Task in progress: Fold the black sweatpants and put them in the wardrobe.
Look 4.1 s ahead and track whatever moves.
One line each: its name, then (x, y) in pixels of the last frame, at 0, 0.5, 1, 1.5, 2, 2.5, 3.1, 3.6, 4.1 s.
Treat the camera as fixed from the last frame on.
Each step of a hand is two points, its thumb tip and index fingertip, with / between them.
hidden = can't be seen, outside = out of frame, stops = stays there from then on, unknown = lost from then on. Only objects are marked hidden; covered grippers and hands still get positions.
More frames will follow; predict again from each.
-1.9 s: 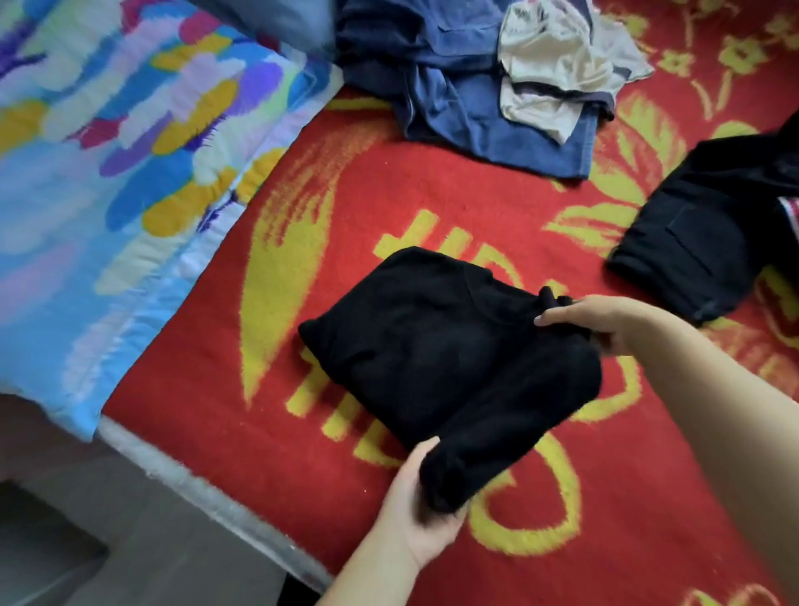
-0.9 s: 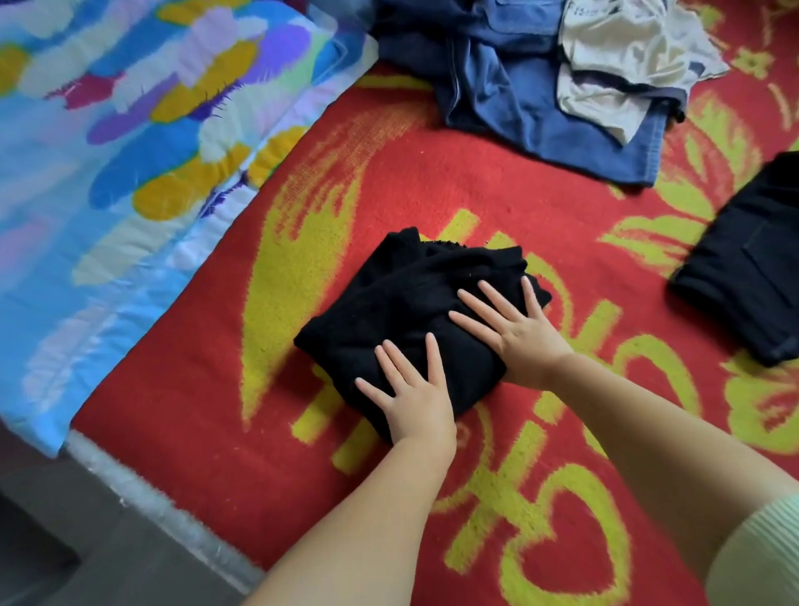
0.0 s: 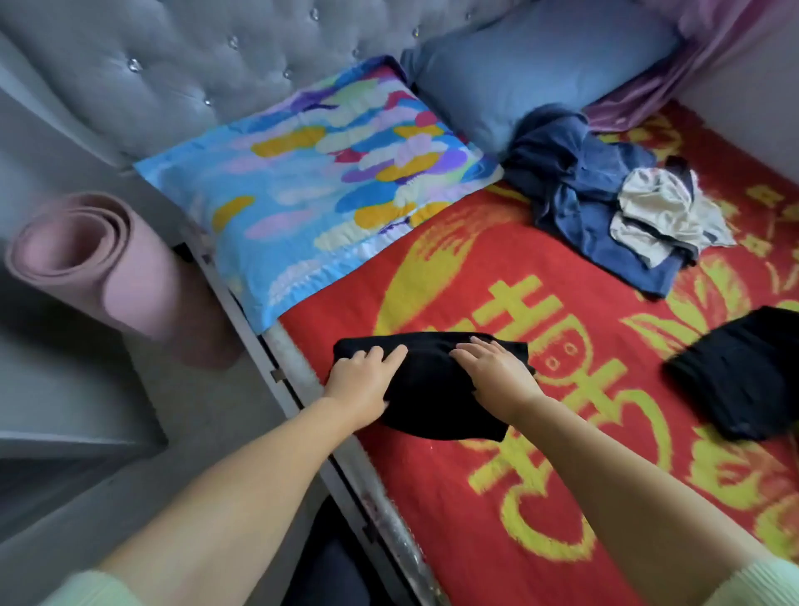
black sweatpants: (432, 385) (177, 600) outside outside outside (0, 392) (15, 397) outside outside
left hand: (390, 392)/(401, 336) outside/(105, 531) outside outside outside outside (22, 456)/(5, 417) outside outside
right hand: (475, 374)/(450, 341) (201, 522)/(194, 513) outside outside outside (37, 392)/(15, 380) (69, 411)/(33, 393) outside outside

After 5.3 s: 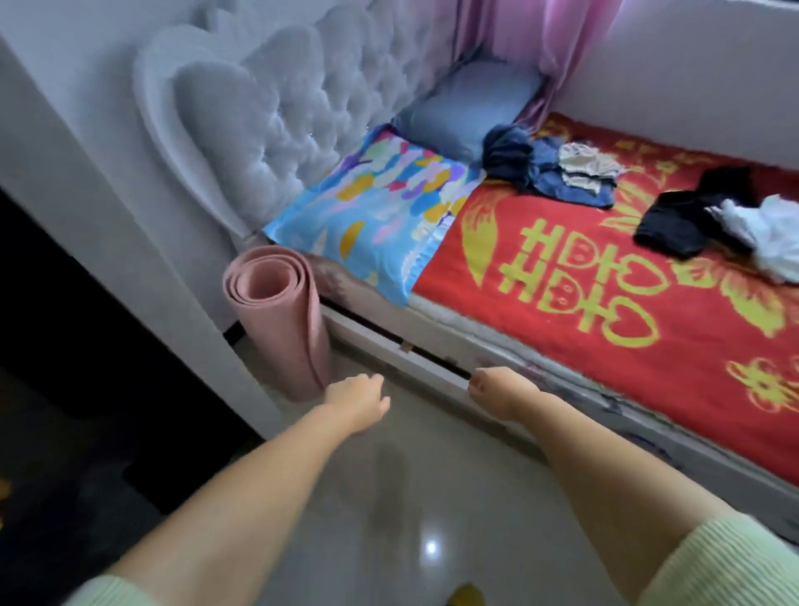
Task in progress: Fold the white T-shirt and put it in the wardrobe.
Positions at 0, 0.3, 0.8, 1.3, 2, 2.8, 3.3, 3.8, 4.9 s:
white sleeveless T-shirt: (772, 234) (772, 234) (772, 234) (772, 234) (772, 234) (783, 241) (778, 256) (762, 297) outside
left hand: (388, 393)/(375, 384) (509, 366)/(492, 362) (585, 293)/(570, 291) (618, 265)/(604, 263) (729, 291)/(715, 291) (697, 300)/(702, 287) (699, 297)/(701, 286) (686, 323)/(689, 304) outside/(793, 195)
right hand: (475, 383)/(480, 395) (599, 380)/(597, 385) (681, 331)/(674, 342) (708, 297)/(699, 309) (779, 302)/(768, 310) (761, 269)/(782, 248) (745, 294)/(742, 289) (701, 351)/(690, 349) outside

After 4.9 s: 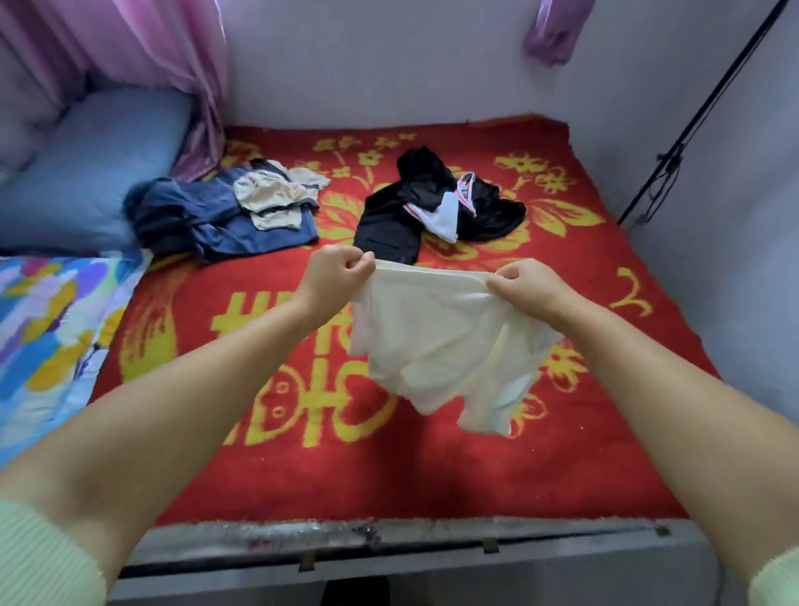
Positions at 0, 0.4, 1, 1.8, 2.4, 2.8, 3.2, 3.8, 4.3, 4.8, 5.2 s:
white sleeveless T-shirt: (443, 335) (410, 353) (414, 323) (436, 329) (455, 341) (386, 390) (421, 352) (429, 340) (428, 398) (400, 285) (388, 227)
left hand: (371, 254)/(349, 276) (324, 259)/(340, 254) (282, 229)/(299, 230) (376, 217)/(396, 194) (397, 106)/(409, 147) (444, 132)/(436, 171) (296, 257)/(294, 259) (188, 135)/(226, 138) (99, 205)/(117, 223) (178, 17)/(188, 41) outside/(133, 46)
right hand: (487, 280)/(505, 294) (534, 237)/(533, 243) (622, 106)/(565, 95) (507, 41)/(465, 53) (560, 130)/(530, 122) (439, 201)/(432, 215) (511, 47)/(546, 99) (663, 133)/(640, 135) (691, 165)/(677, 177) outside/(583, 5) (626, 7)/(611, 31)

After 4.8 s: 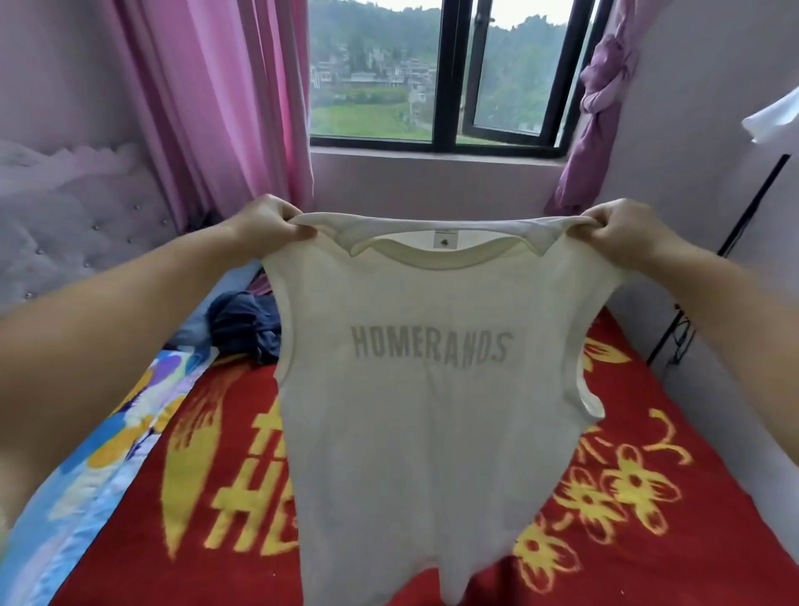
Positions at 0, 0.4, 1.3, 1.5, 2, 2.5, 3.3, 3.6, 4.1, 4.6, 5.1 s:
white sleeveless T-shirt: (431, 406) (426, 366) (404, 433) (385, 436) (385, 454) (386, 463) (384, 494) (383, 503) (378, 513) (377, 500) (383, 451)
left hand: (314, 230)/(316, 241) (298, 244)/(293, 252) (313, 289)/(299, 302) (328, 338)/(319, 346) (344, 372)/(335, 382) (353, 395)/(348, 380) (308, 582)/(270, 559) outside outside (221, 592)/(221, 595) (288, 420)/(285, 416)
right hand: (569, 222)/(564, 233) (580, 250)/(575, 259) (493, 300)/(496, 313) (466, 347)/(471, 359) (440, 375)/(445, 384) (434, 394)/(441, 383) (453, 597)/(480, 568) outside outside outside/(507, 605) (492, 442)/(487, 427)

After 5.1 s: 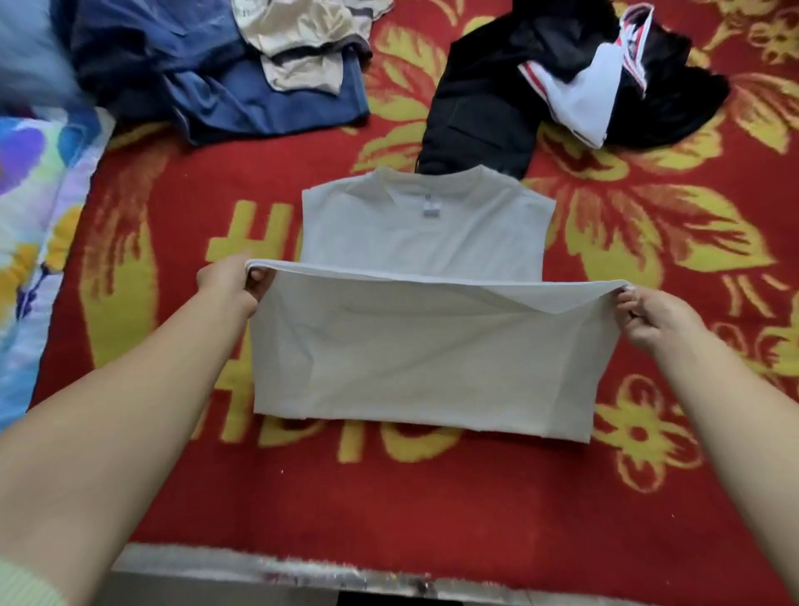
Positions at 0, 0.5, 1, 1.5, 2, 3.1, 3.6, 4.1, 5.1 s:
white sleeveless T-shirt: (427, 319) (427, 280) (429, 276) (436, 294) (439, 318) (503, 306) (530, 312) (526, 329) (532, 314)
left hand: (257, 263)/(249, 256) (295, 165)/(289, 165) (294, 337)/(270, 323) (260, 357)/(266, 365) (279, 307)/(263, 297) (446, 184)/(449, 187) (489, 295)/(464, 272) (462, 430)/(470, 428) (458, 267)/(469, 269)
right hand: (620, 306)/(627, 287) (562, 179)/(577, 196) (536, 343)/(579, 332) (590, 356)/(594, 372) (413, 416)/(418, 362) (509, 385)/(523, 372) (605, 387)/(639, 384) (603, 421)/(597, 419) (602, 278)/(596, 281)

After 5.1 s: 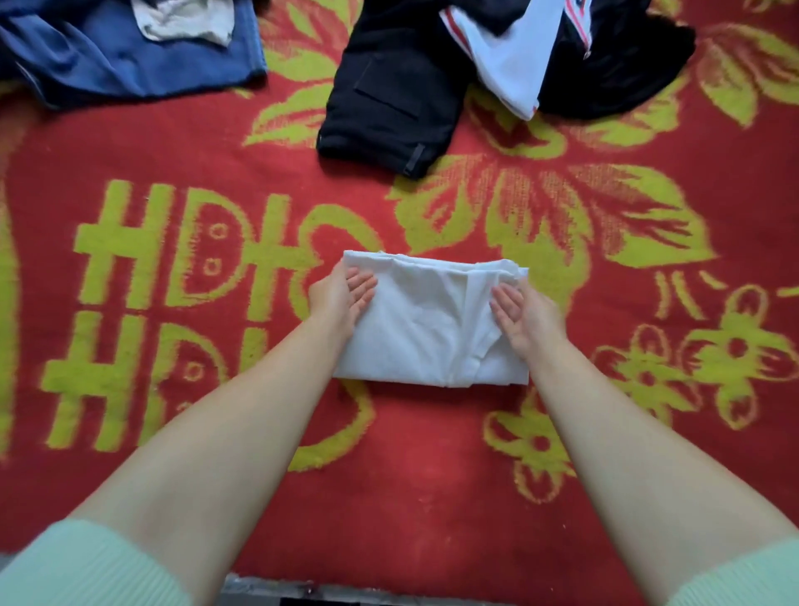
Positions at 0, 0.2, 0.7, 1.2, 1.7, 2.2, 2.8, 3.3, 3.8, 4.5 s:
white sleeveless T-shirt: (432, 320) (432, 319) (431, 317) (406, 354) (177, 541) outside outside outside outside outside
left hand: (350, 266)/(364, 269) (407, 355)/(403, 303) (368, 357)/(393, 323) (330, 369)/(368, 331) outside outside outside outside outside outside
right hand: (512, 280)/(506, 284) (449, 362)/(448, 309) (476, 371)/(445, 322) (466, 377)/(429, 335) (263, 521)/(183, 502) outside outside outside outside outside

